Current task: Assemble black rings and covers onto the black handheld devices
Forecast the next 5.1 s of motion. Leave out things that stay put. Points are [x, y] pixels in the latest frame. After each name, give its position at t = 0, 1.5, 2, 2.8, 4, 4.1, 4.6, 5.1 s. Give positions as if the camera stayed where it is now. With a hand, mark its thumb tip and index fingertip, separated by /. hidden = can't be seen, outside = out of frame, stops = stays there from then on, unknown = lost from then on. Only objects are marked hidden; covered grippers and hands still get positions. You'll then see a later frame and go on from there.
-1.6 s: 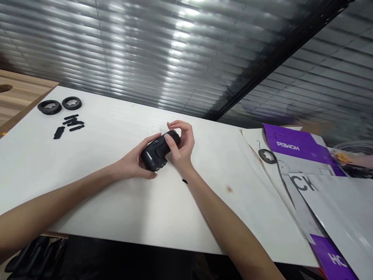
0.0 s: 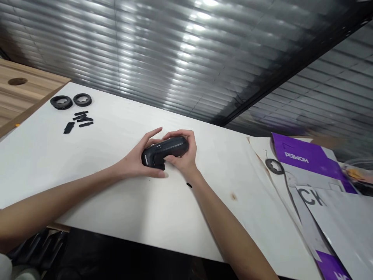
black handheld device: [164, 150] [159, 147] [159, 145] [158, 147] [156, 146] stops
left hand: [165, 174]/[164, 129] [164, 168]/[164, 136] [161, 162]/[163, 134] [157, 152]/[164, 138] [152, 135]/[162, 137] stops
right hand: [164, 160]/[174, 135] [165, 137]/[166, 131] [157, 145]/[167, 137] [163, 137]/[172, 144] [172, 130]/[175, 144] stops

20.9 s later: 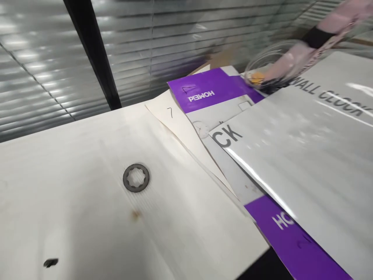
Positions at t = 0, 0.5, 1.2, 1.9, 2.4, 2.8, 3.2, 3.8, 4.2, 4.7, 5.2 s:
bunch of black ring covers: hidden hidden outside [185, 147] [168, 149] [163, 162] stops
black ring cover: hidden hidden hidden hidden hidden hidden hidden hidden [54, 210] [17, 207] [2, 215]

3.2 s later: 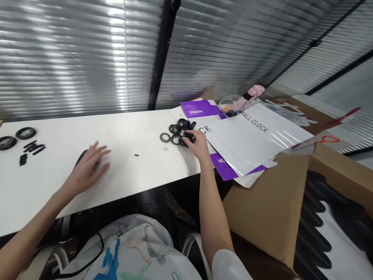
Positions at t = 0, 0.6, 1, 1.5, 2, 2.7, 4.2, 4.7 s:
black handheld device: [83, 159] [86, 163] [89, 160] [103, 150] [110, 154] [110, 155] [110, 161] [106, 162]
black ring cover: hidden hidden [136, 144] [121, 141] [119, 140] [119, 143] [121, 148] [116, 148]
left hand: [109, 166]/[113, 155] [80, 164]/[76, 153] [99, 160]/[93, 142] [105, 138]/[109, 139] [110, 139]/[116, 137] [110, 140]/[118, 137] [112, 144]/[115, 139] [109, 144]/[116, 140]

